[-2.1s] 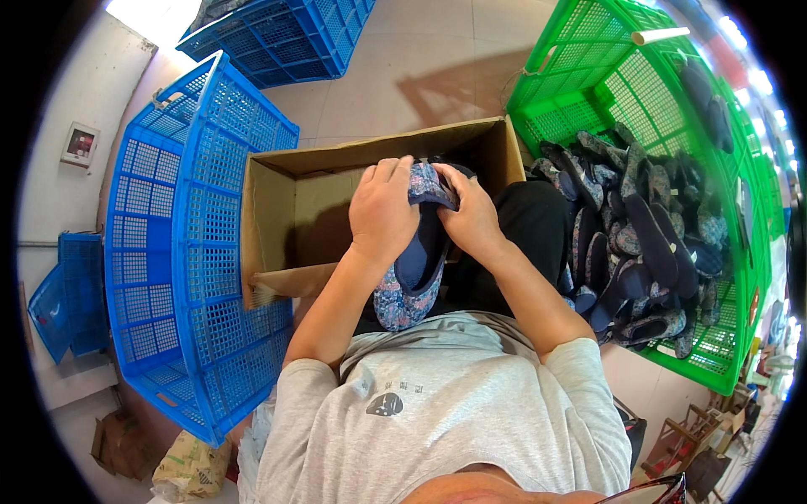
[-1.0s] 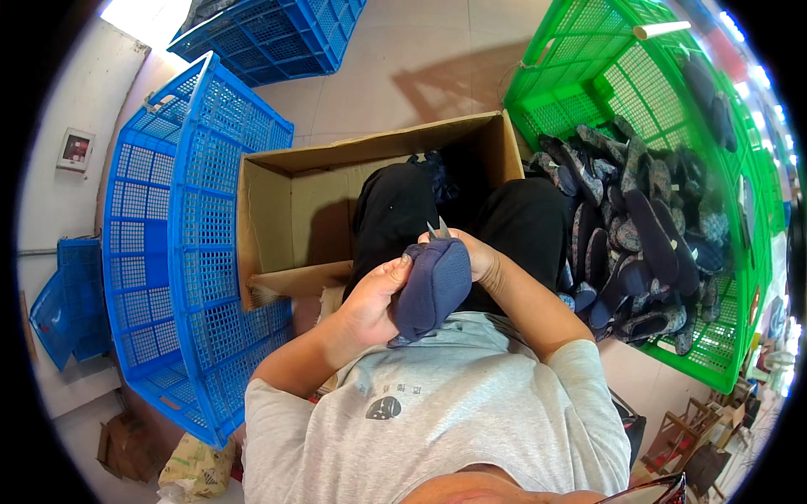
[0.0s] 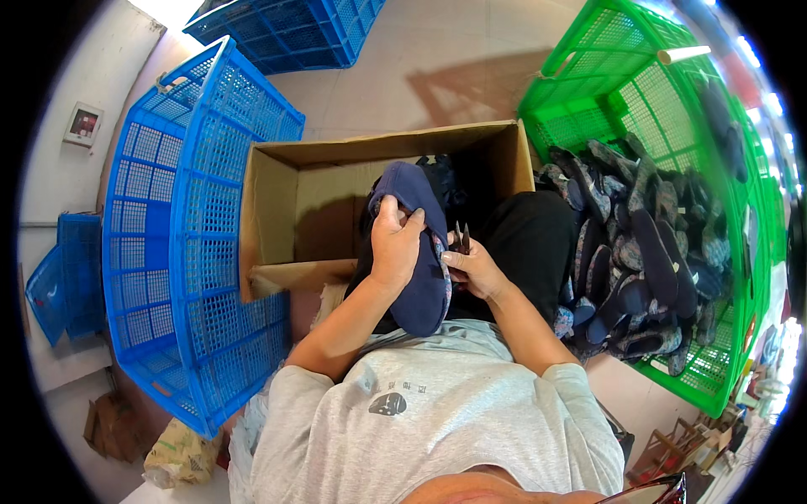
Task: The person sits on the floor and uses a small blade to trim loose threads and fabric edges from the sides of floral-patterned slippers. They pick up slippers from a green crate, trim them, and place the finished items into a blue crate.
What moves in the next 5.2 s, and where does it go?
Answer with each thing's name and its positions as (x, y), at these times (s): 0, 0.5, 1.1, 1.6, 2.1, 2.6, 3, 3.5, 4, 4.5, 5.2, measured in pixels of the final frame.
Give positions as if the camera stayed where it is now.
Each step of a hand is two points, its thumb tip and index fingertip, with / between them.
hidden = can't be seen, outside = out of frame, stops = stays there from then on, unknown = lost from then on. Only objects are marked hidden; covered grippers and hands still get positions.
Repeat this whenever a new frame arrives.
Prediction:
navy and floral slipper: (414, 247) (418, 247) (385, 220) (361, 212) (359, 207) (374, 203) (373, 195) (381, 199) (394, 200) stops
small dark thread snips: (462, 241) (465, 249) (462, 218) (444, 234) (439, 253) (446, 247) (447, 248) (460, 243) (474, 243) (450, 222) (471, 231)
left hand: (421, 209)/(413, 210) (387, 221)/(385, 205) (377, 228)/(376, 214) (353, 216)/(357, 207) (351, 212)/(344, 202) (350, 206)/(359, 208) (360, 195)/(359, 200) (413, 233)/(411, 217) (435, 196)/(434, 192) (449, 198)/(446, 193) (453, 185)/(450, 180)
right hand: (441, 254)/(445, 246) (437, 262)/(449, 253) (437, 220)/(434, 217) (438, 237)/(427, 225) (417, 270)/(416, 236) (420, 258)/(427, 232) (424, 254)/(430, 233) (436, 247)/(441, 228) (460, 254)/(455, 233) (462, 229)/(448, 211) (453, 253)/(451, 220)

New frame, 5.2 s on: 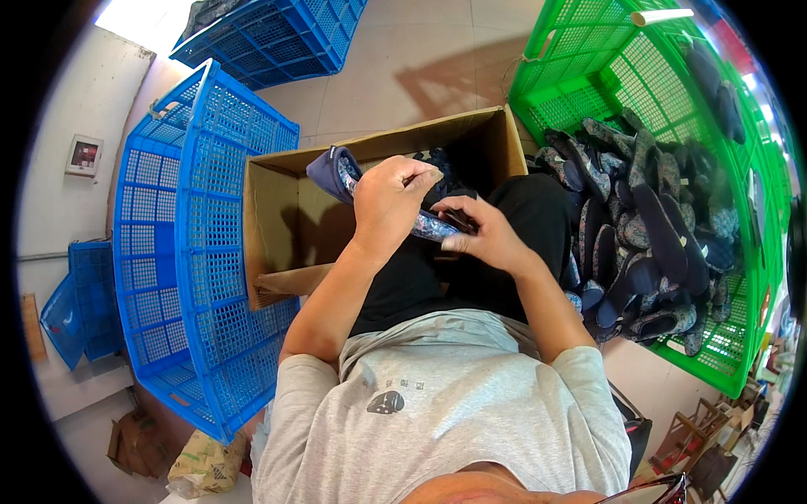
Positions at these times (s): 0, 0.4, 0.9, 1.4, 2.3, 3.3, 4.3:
navy and floral slipper: (381, 197) (399, 189) (409, 191) (495, 191) (412, 225) (409, 213) (393, 239)
small dark thread snips: (459, 220) (468, 229) (478, 226) hidden hidden (417, 178) (434, 226)
left hand: (434, 177)/(431, 172) (463, 155)/(465, 137) (413, 214)/(405, 204) (487, 198)/(488, 199) (390, 216)/(381, 223) (398, 243)/(388, 246) (351, 230)/(353, 218)
right hand: (442, 244)/(438, 211) (438, 240)/(443, 219) (454, 228)/(458, 220) (519, 209)/(532, 198) (404, 244)/(418, 234) (390, 196)/(401, 196) (415, 235)/(429, 215)

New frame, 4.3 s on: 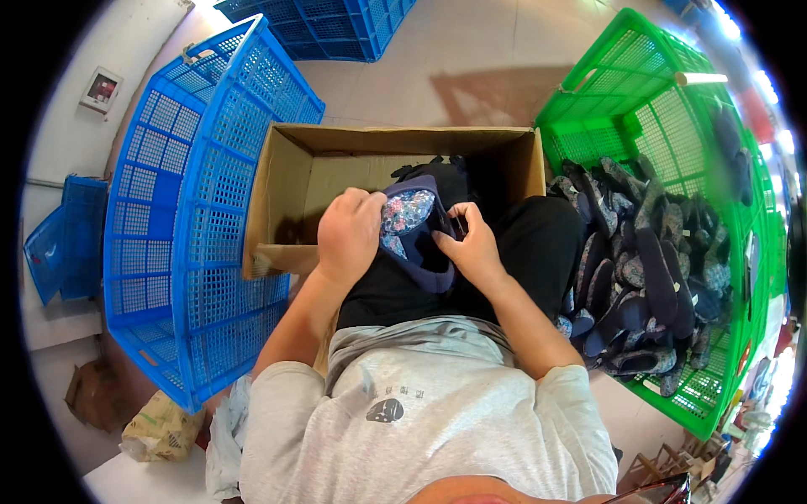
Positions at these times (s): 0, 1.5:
navy and floral slipper: (416, 231) (431, 206)
left hand: (377, 214)/(383, 201) (432, 194)/(431, 173)

